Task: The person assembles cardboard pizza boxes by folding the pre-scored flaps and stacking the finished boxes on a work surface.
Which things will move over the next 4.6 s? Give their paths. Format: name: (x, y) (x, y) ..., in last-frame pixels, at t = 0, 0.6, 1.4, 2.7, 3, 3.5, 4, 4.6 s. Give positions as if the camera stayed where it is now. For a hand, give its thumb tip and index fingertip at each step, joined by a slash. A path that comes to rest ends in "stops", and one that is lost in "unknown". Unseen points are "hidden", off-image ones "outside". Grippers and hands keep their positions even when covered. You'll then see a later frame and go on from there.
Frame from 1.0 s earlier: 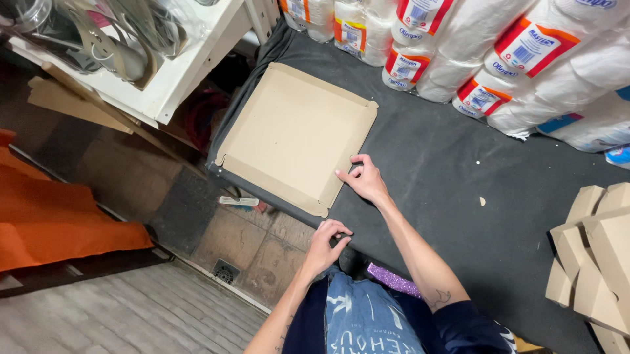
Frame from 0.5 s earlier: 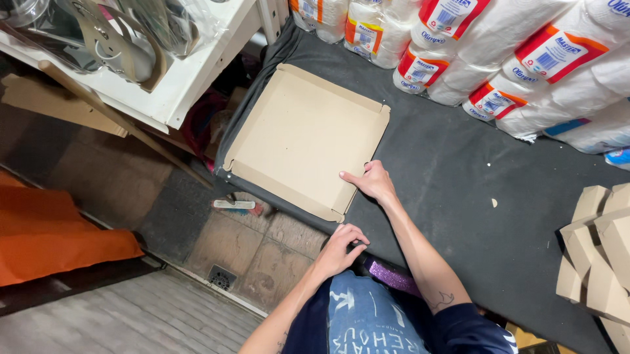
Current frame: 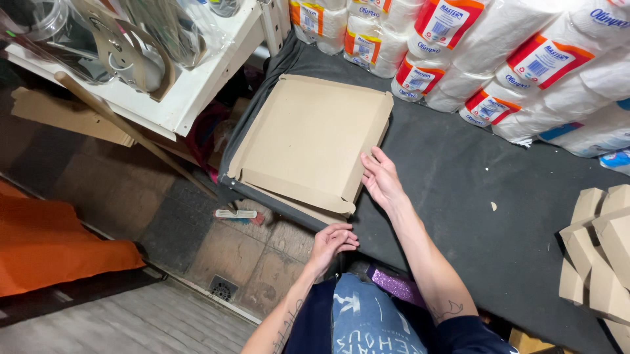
brown cardboard pizza box blank: (313, 142) (417, 204) (479, 215) (480, 205) (481, 207) (469, 205) (464, 206) (466, 201)
left hand: (347, 233)/(352, 227) (340, 183)/(345, 180) (400, 178)/(415, 172) (493, 276)/(482, 275) (474, 286)/(472, 271) (429, 277)/(447, 272) (448, 289)/(442, 285) (464, 275)/(455, 275)
right hand: (361, 156)/(371, 150) (485, 232)/(479, 221) (531, 261)/(550, 238) (492, 283)/(500, 277) (498, 288)/(503, 279) (498, 265)/(500, 247) (447, 303)/(457, 300) (476, 289)/(477, 288)

